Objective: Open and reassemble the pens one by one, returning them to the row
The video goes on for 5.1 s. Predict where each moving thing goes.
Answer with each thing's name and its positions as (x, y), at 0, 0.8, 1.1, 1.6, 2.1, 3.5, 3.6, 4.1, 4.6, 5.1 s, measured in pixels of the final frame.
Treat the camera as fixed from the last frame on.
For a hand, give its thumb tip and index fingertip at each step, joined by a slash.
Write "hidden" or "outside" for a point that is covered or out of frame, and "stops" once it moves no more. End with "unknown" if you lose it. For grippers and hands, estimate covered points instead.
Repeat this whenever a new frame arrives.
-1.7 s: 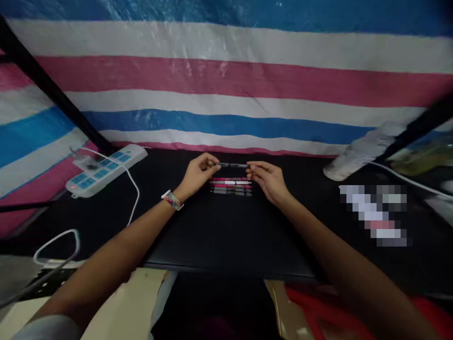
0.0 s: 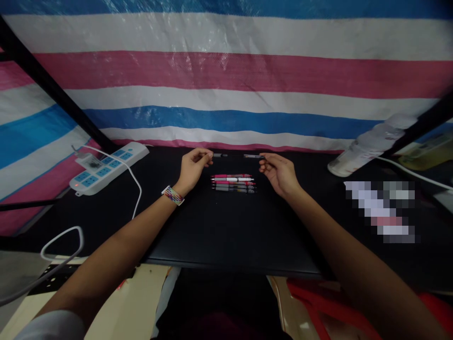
left hand: (212, 154)/(212, 155) (214, 156)/(214, 155) (222, 160)/(220, 165) (223, 161)/(222, 157) (223, 167)/(223, 152) (226, 167)/(225, 162) (227, 168)/(226, 163) (229, 167)/(226, 163) (227, 164)/(225, 161) (224, 165)/(223, 161)
right hand: (262, 155)/(261, 155) (261, 156)/(260, 156) (252, 161)/(251, 159) (251, 161)/(250, 159) (249, 162)/(248, 161) (261, 158)/(250, 153) (259, 158)/(249, 154) (262, 155)/(250, 154) (259, 160)/(249, 151) (250, 164)/(247, 162)

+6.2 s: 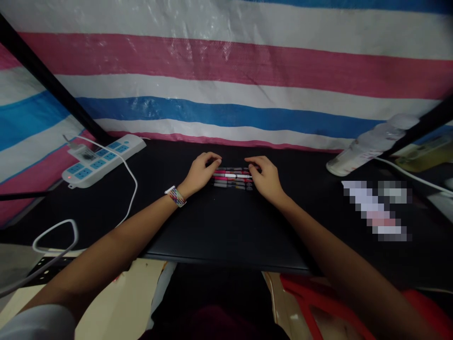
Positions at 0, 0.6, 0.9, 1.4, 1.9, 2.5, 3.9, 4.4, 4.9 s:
grey and black gel pen: (233, 187) (233, 187) (233, 187) (233, 187) (227, 193) (233, 172) (235, 157) (236, 158) (234, 152)
left hand: (219, 160)/(222, 161) (220, 158)/(226, 162) (221, 159)/(226, 163) (220, 159)/(226, 163) (220, 159)/(225, 164) (233, 169)/(233, 172) (224, 158)/(222, 155) (223, 158)/(219, 159) (213, 151)/(214, 151)
right hand: (250, 165)/(242, 161) (247, 165)/(239, 158) (246, 166)/(238, 160) (229, 186)/(225, 191) (226, 191)/(223, 191) (239, 171)/(234, 168) (251, 159)/(251, 155) (251, 158)/(252, 155) (261, 154)/(260, 152)

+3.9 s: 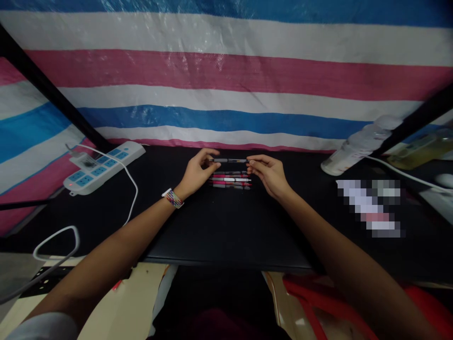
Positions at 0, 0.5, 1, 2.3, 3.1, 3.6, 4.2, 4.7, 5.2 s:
left hand: (222, 162)/(219, 158) (220, 162)/(216, 163) (211, 155)/(211, 155) (207, 153)/(208, 152) (220, 161)/(217, 164) (216, 158)/(218, 154) (220, 165)/(219, 161) (220, 163)/(220, 159) (221, 162)/(217, 157)
right hand: (247, 162)/(247, 158) (248, 160)/(248, 158) (257, 157)/(256, 155) (263, 155)/(262, 153) (247, 162)/(247, 159) (246, 162)/(246, 159) (246, 162)/(245, 160) (246, 162)/(246, 160) (252, 162)/(246, 154)

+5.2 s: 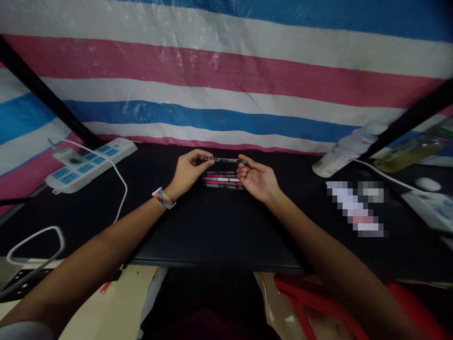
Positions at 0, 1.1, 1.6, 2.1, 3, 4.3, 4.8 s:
grey and black gel pen: (224, 160) (228, 161) (228, 160) (228, 160) (226, 159) (220, 171) (216, 171)
left hand: (214, 162)/(211, 156) (218, 162)/(214, 158) (217, 162)/(214, 158) (217, 162)/(214, 158) (217, 162)/(214, 158) (207, 167)/(211, 167) (215, 160)/(220, 160)
right hand: (246, 162)/(240, 155) (251, 162)/(245, 155) (252, 162)/(246, 157) (255, 161)/(245, 155) (252, 158)/(243, 154) (240, 171)/(232, 169) (237, 167)/(229, 161)

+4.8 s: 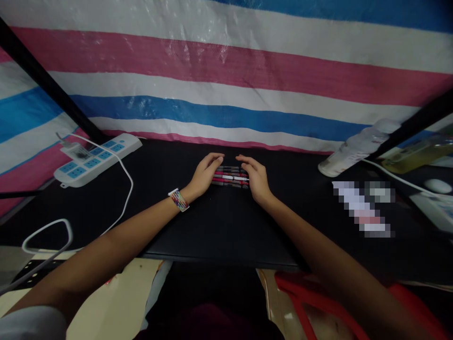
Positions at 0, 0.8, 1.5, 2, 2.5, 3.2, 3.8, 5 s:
grey and black gel pen: (230, 185) (230, 185) (225, 188) (226, 188) (234, 164) (235, 161) (234, 162) (239, 157)
left hand: (221, 157)/(225, 157) (215, 156)/(221, 160) (215, 154)/(224, 161) (220, 158)/(226, 164) (226, 164)/(227, 164) (220, 162)/(221, 162) (220, 161)/(221, 164) (223, 167)/(229, 162)
right hand: (243, 164)/(235, 158) (229, 181)/(224, 185) (226, 187)/(225, 192) (226, 188)/(222, 190) (244, 162)/(242, 162) (246, 157)/(247, 158) stops

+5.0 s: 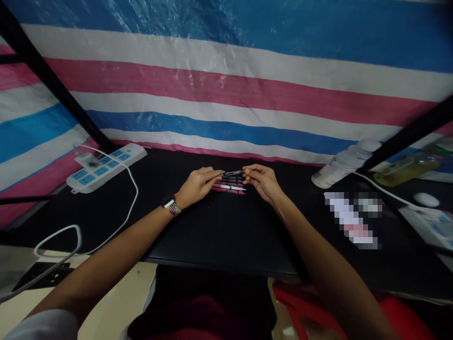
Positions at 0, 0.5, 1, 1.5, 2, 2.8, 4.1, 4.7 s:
grey and black gel pen: (233, 173) (226, 169) (227, 169) (228, 167) (229, 164) (230, 164) (229, 170) (228, 172)
left hand: (220, 177)/(227, 173) (220, 171)/(221, 168) (218, 169)/(217, 168) (213, 163)/(211, 176) (210, 163)/(211, 161) (209, 162)/(210, 165) (216, 169)/(216, 168) (216, 168)/(217, 164)
right hand: (243, 170)/(242, 168) (241, 170)/(241, 169) (242, 169)/(243, 167) (244, 168)/(245, 167) (252, 166)/(253, 164) (256, 165)/(256, 163) (243, 172)/(244, 169) (242, 171)/(243, 170)

